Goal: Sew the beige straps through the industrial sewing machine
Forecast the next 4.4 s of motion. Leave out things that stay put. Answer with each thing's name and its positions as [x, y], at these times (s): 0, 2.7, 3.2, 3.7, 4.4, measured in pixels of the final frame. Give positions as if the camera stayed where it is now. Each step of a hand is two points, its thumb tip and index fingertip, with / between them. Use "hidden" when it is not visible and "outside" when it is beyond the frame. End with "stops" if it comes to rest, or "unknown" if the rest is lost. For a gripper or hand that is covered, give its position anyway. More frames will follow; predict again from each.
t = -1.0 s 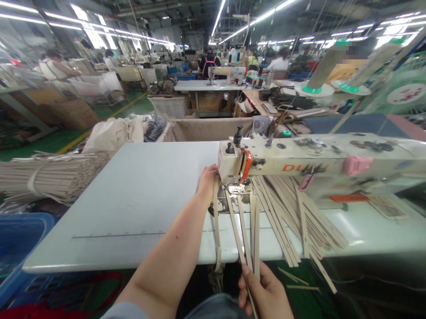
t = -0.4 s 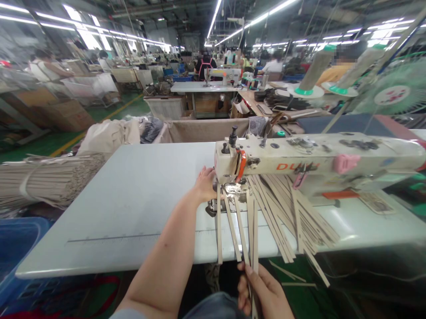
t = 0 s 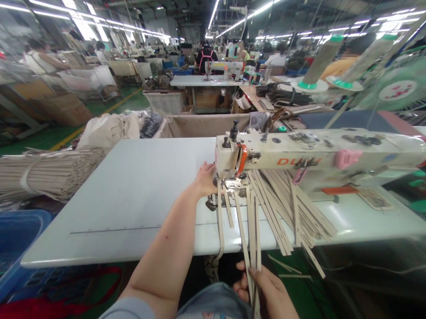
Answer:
chain of sewn beige straps: [220, 220] [210, 213] [211, 213] [214, 215] [218, 217]
bunch of beige straps: [254, 241] [252, 230] [252, 231] [252, 235] [252, 240]
beige strap: [242, 234] [233, 225] [233, 225] [233, 227] [228, 202]
left hand: [220, 192]/[220, 168] [219, 174]/[224, 170] [218, 172]/[224, 170] unknown
right hand: [249, 260]/[238, 265] [237, 243]/[240, 245] [237, 240]/[240, 245] [241, 245]/[238, 252] [245, 255]/[240, 255]

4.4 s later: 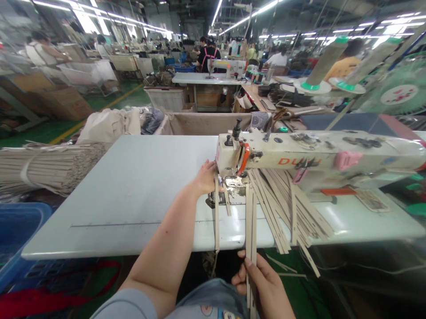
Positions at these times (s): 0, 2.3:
bunch of beige straps: [251, 237] [244, 231]
left hand: [221, 190]/[223, 168] [221, 174]/[224, 167]

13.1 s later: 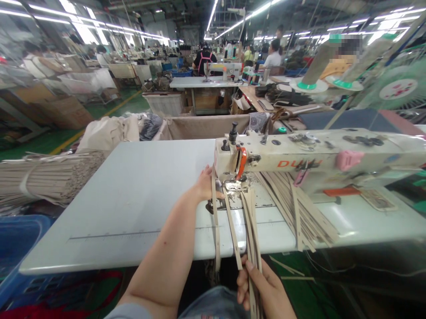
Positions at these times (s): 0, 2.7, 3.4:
left hand: [220, 196]/[221, 170] [220, 177]/[225, 170] [218, 174]/[224, 170]
right hand: [245, 255]/[239, 262] [238, 252]/[242, 244] [235, 248]/[238, 241]

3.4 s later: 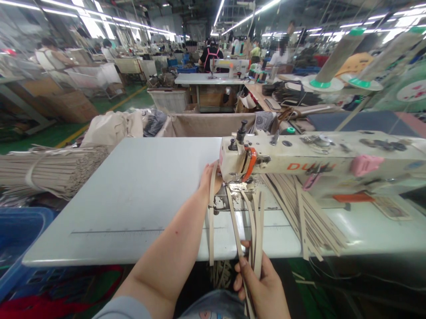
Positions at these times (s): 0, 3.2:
right hand: [239, 252]/[240, 244] [244, 258]/[242, 254]

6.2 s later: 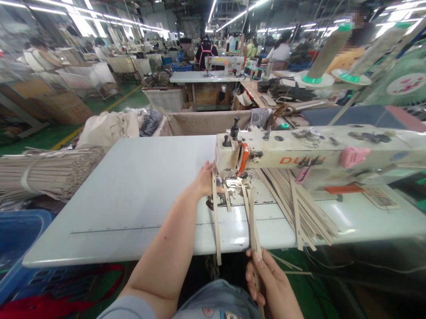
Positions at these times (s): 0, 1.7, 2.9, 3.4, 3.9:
bunch of beige straps: [254, 236] [251, 233] [248, 231] [248, 235] [284, 198]
left hand: [222, 192]/[222, 166] [221, 174]/[226, 167] [219, 171]/[225, 169] [221, 191]/[223, 169] [222, 193]/[225, 172]
right hand: [252, 249]/[244, 256] [238, 246]/[241, 240] [237, 242]/[237, 235] [244, 245]/[238, 244] [289, 210]/[303, 201]

